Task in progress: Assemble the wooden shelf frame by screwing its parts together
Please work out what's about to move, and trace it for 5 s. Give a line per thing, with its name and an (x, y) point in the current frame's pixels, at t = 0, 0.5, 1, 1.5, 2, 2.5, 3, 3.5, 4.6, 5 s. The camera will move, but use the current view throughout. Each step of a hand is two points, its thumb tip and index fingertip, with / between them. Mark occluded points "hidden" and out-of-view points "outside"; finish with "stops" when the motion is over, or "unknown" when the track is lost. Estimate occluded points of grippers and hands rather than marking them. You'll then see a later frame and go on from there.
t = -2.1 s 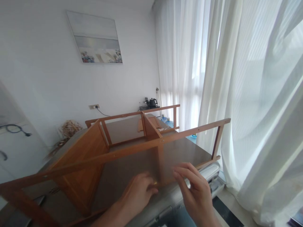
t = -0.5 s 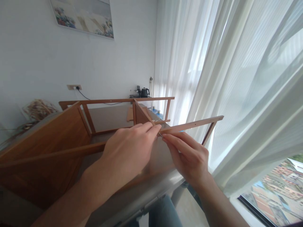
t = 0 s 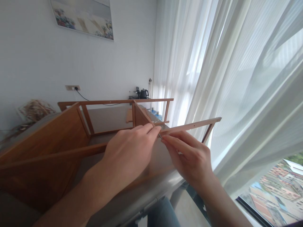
wooden shelf frame: (118, 134) (117, 134) (113, 136) (112, 137) (107, 137) (107, 137) (109, 137) (110, 137) (110, 138) (112, 139)
metal hex key: (160, 137) (162, 138) (159, 142) (157, 145) (153, 138) (170, 130) (167, 137) (162, 139) (172, 155) (173, 178)
left hand: (151, 136)/(158, 131) (152, 137)/(158, 131) (148, 140)/(157, 131) (142, 139)/(152, 130) (137, 137)/(152, 133) (137, 140)/(150, 134) (140, 140)/(147, 139) (142, 142)/(146, 143) (144, 137)/(142, 143) (146, 138)/(145, 135)
right hand: (168, 141)/(161, 140) (163, 142)/(163, 141) (162, 146)/(158, 141) (160, 151)/(158, 139) (157, 139)/(157, 140) (169, 134)/(174, 122) (172, 140)/(171, 141) (157, 144)/(164, 142) (167, 158)/(168, 165) (173, 182)/(173, 191)

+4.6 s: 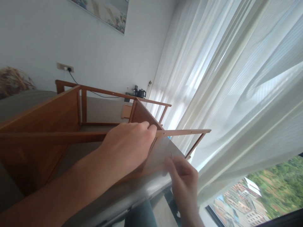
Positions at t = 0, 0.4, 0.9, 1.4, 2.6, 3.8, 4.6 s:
wooden shelf frame: (116, 129) (116, 130) (117, 130) (119, 123) (123, 121) (123, 130) (116, 131)
metal hex key: (170, 156) (166, 178) (160, 178) (153, 178) (154, 171) (153, 175) hidden
left hand: (149, 134)/(145, 140) (152, 136)/(150, 133) (131, 180)/(130, 175) (134, 173)/(129, 176) (140, 168)/(137, 173) (141, 175)/(137, 180) (133, 172)/(132, 180)
right hand: (167, 158)/(165, 164) (167, 181)/(163, 191) (158, 192)/(155, 191) (159, 183)/(155, 182) (161, 177)/(156, 187) (155, 176)/(149, 197) (166, 185)/(157, 177)

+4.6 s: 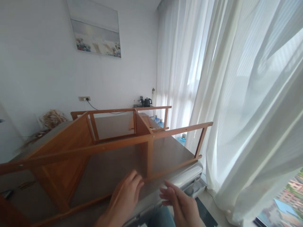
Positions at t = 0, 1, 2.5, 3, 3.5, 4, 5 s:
left hand: (140, 180)/(141, 187) (155, 147)/(149, 152) (157, 148)/(153, 156) (156, 148)/(154, 155) (155, 155)/(146, 162) (148, 136)/(153, 125) (149, 135)/(155, 131)
right hand: (171, 190)/(163, 182) (161, 141)/(159, 141) (165, 150)/(157, 145) (163, 150)/(155, 140) (168, 152)/(157, 146) (162, 153)/(155, 142) (165, 151)/(156, 142)

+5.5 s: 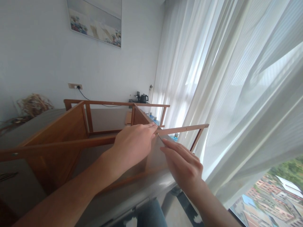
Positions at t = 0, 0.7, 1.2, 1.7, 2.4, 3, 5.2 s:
metal hex key: (160, 139) (161, 139) (166, 139) (170, 138) (170, 135) (179, 144) outside
left hand: (152, 133)/(157, 126) (152, 133)/(157, 126) (151, 133)/(156, 126) (150, 134)/(156, 127) (150, 135)/(157, 128) (151, 136)/(157, 126) outside
right hand: (168, 152)/(160, 151) (174, 157)/(164, 148) (169, 150)/(172, 154) (160, 132)/(157, 142) (161, 131)/(162, 145) (167, 140)/(168, 143) outside

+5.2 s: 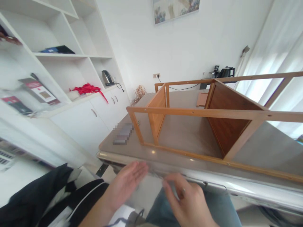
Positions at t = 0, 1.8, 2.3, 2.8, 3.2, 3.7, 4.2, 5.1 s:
wooden shelf frame: (201, 115) (201, 115) (201, 115) (201, 115) (206, 117) (208, 117) (207, 106) (211, 111)
metal hex key: (183, 191) hidden hidden outside outside (301, 146) outside hidden
metal screw: hidden hidden hidden (293, 146) (290, 131) (279, 123) hidden hidden
left hand: (137, 161)/(137, 161) (124, 124)/(123, 125) (250, 192)/(253, 204) (259, 121)/(268, 97) (277, 123)/(265, 111) (275, 122)/(273, 112) (294, 105)/(280, 94) outside/(286, 113)

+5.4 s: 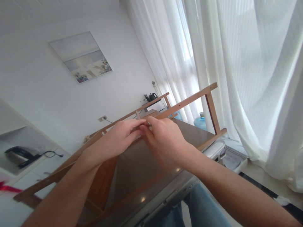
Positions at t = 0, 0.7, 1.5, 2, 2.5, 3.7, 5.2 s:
metal hex key: hidden (166, 129) (164, 133) (168, 130) (167, 130) (163, 142) (151, 134)
left hand: (145, 128)/(153, 127) (150, 130)/(154, 133) (150, 132)/(158, 134) (152, 134)/(156, 135) (151, 132)/(157, 134) (153, 132)/(156, 130) (151, 132)/(156, 132)
right hand: (144, 126)/(149, 130) (153, 128)/(158, 135) (154, 131)/(157, 134) (155, 134)/(159, 134) (154, 133)/(158, 134) (165, 147)/(165, 145) (161, 139)/(149, 134)

